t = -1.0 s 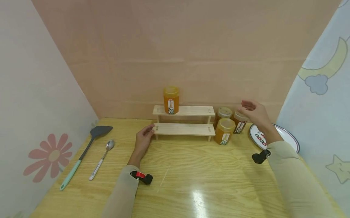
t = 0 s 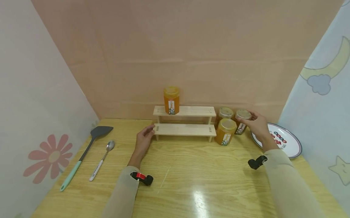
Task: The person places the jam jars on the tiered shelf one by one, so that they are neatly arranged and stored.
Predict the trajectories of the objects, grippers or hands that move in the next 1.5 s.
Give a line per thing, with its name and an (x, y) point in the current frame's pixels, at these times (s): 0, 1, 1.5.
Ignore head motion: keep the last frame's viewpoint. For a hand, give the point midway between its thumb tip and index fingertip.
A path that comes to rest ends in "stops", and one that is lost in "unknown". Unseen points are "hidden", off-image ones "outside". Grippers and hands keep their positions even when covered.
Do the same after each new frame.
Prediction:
dark amber jam jar with pale lid: (241, 122) (248, 112) (238, 105)
right hand: (247, 114) (255, 102) (244, 95)

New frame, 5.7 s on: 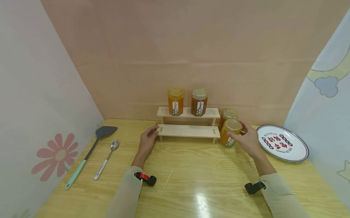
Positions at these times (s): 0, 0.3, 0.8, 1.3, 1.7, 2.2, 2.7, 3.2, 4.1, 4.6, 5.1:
golden jam jar with yellowish lid: (230, 133) (233, 131) (230, 126) (212, 125) (200, 125) (189, 125) (186, 124) (185, 124) (176, 122) stops
right hand: (236, 127) (239, 124) (235, 119) (216, 117) (202, 118) (190, 118) (188, 117) (192, 117) (182, 114) (181, 114) (201, 113)

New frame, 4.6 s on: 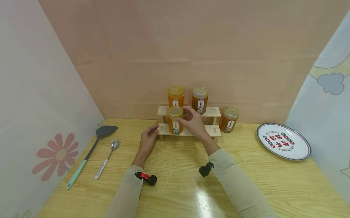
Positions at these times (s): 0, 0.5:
right hand: (181, 113) (201, 112)

